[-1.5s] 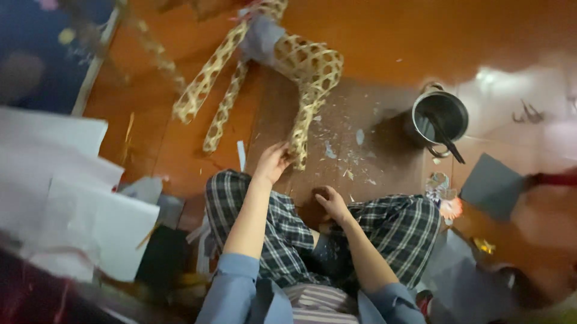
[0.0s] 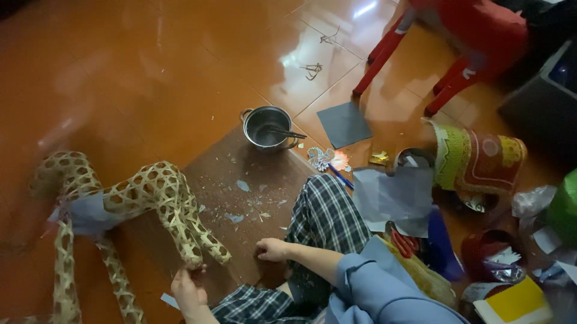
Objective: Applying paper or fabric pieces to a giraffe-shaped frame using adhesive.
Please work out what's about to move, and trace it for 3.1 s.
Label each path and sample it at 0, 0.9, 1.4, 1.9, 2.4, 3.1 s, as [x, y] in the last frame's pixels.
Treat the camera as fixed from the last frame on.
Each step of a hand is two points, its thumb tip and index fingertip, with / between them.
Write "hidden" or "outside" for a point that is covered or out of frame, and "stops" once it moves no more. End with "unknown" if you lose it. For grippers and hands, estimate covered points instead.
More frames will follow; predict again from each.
left hand: [187, 264]/[192, 260] outside outside outside outside outside
right hand: [258, 258]/[258, 253] [262, 263]/[258, 260] [258, 268]/[262, 262] [258, 274]/[261, 267] [262, 269]/[263, 270] [258, 275]/[253, 278]

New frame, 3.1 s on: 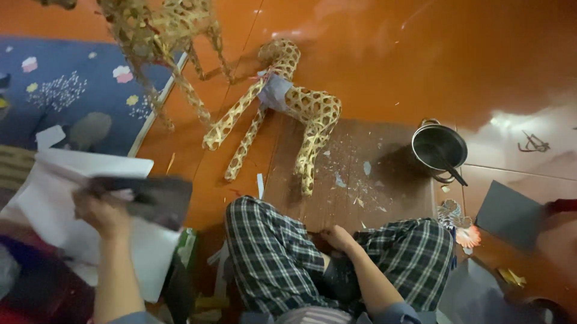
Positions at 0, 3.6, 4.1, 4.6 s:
grey-lavender paper sheet: hidden hidden [362, 224] [373, 210]
large grey paper sheet: [144, 198] hidden hidden [161, 170]
right hand: [321, 234]/[316, 232] [348, 233]/[344, 213] [415, 237]/[399, 228] [387, 220]/[390, 218]

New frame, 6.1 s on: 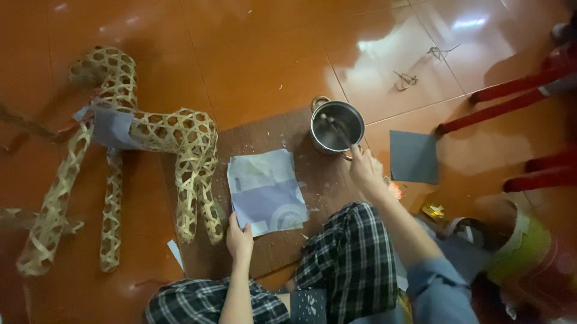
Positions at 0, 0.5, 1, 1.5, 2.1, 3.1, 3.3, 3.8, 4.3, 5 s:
metal glue tongs: [343, 136] [328, 151] [327, 149] [270, 181] [252, 218] [337, 144] [327, 148] [307, 257] [293, 208] [252, 199]
left hand: [245, 224]/[236, 212] [245, 226]/[238, 221] [247, 227]/[239, 222] [248, 230]/[238, 226] [267, 224]/[271, 226] [263, 231]/[249, 228] [259, 229]/[248, 226] [257, 229]/[248, 224] [257, 227]/[255, 226] [255, 223]/[255, 222]
right hand: [357, 161]/[351, 150] [336, 176]/[334, 169] [335, 177]/[331, 174] [295, 211]/[283, 193] [272, 247]/[264, 227] [344, 155]/[343, 152] [336, 170]/[331, 166] [315, 267]/[310, 265] [317, 244]/[312, 224] [279, 225]/[267, 207]

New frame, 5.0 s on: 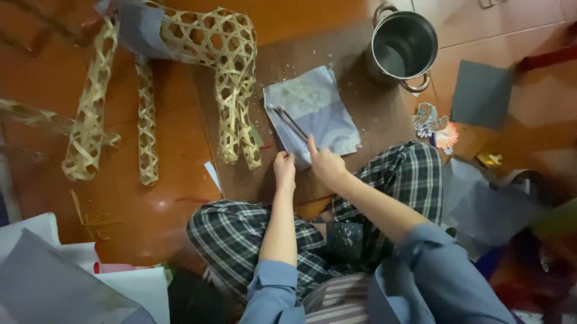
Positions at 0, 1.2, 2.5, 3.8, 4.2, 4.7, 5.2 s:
woven bamboo giraffe frame: [180, 36] [180, 36] [180, 36] [180, 36] [180, 36] [190, 43] [229, 80]
grey-lavender paper sheet: [310, 114] [306, 125] [380, 80] [556, 110] [515, 119] [455, 218] [312, 221]
grey-lavender paper sheet: hidden hidden [319, 133] [335, 142] [331, 131] stops
metal glue tongs: [294, 126] [328, 93] hidden [420, 74] stops
left hand: [292, 153]/[291, 152] [298, 152]/[297, 151] [296, 156]/[300, 145] [310, 136]/[310, 134] [299, 118]/[277, 98] [235, 127]/[242, 121] [238, 160]/[264, 156]
right hand: [320, 157]/[309, 137] [343, 123]/[343, 107] [428, 93]/[428, 92] outside outside [543, 240]/[536, 232] [312, 136]/[320, 138]

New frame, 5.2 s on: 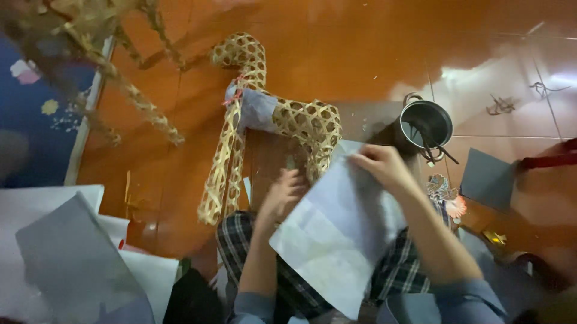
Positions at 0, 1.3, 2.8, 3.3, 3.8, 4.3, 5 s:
grey-lavender paper sheet: [338, 229] [317, 169] [327, 148] [325, 149] [328, 164] [326, 162] [326, 160]
left hand: [285, 171]/[302, 177] [295, 173]/[292, 171] [330, 158]/[309, 144] [326, 158]/[322, 152] [326, 157]/[322, 156] [329, 174]/[324, 166] [318, 156]/[315, 161]
right hand: [352, 159]/[357, 163] [312, 140]/[329, 126] [326, 156]/[329, 156] [317, 154]/[330, 137] [350, 161]/[347, 163] [341, 165]/[340, 168] [326, 167]/[329, 165]

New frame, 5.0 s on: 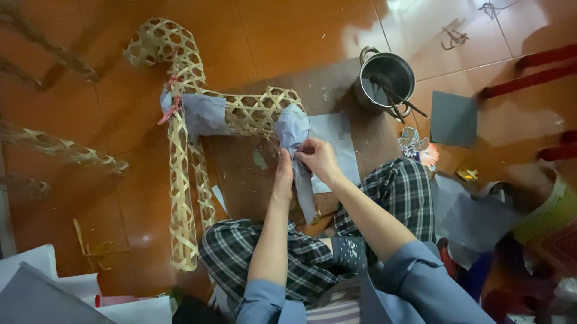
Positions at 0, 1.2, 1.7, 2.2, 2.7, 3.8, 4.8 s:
woven bamboo giraffe frame: [240, 114] [225, 14] stops
grey-lavender paper sheet: [294, 148] [306, 12] stops
grey-lavender paper sheet: [334, 146] [334, 146] [337, 149] [338, 127] [324, 132] [320, 142] [318, 135]
metal glue tongs: [401, 99] [401, 99] [401, 99] [383, 96] [356, 130] [328, 189] [339, 127]
left hand: [285, 147]/[283, 149] [290, 166]/[287, 164] [296, 180]/[288, 176] [293, 167]/[279, 160] [299, 163]/[291, 159] [290, 156]/[285, 160] [296, 161]/[289, 164]
right hand: [297, 155]/[299, 152] [310, 144]/[319, 121] [353, 124]/[358, 106] [389, 116]/[387, 112] [374, 165]/[369, 154] [338, 217]/[335, 203] [344, 169]/[344, 144]

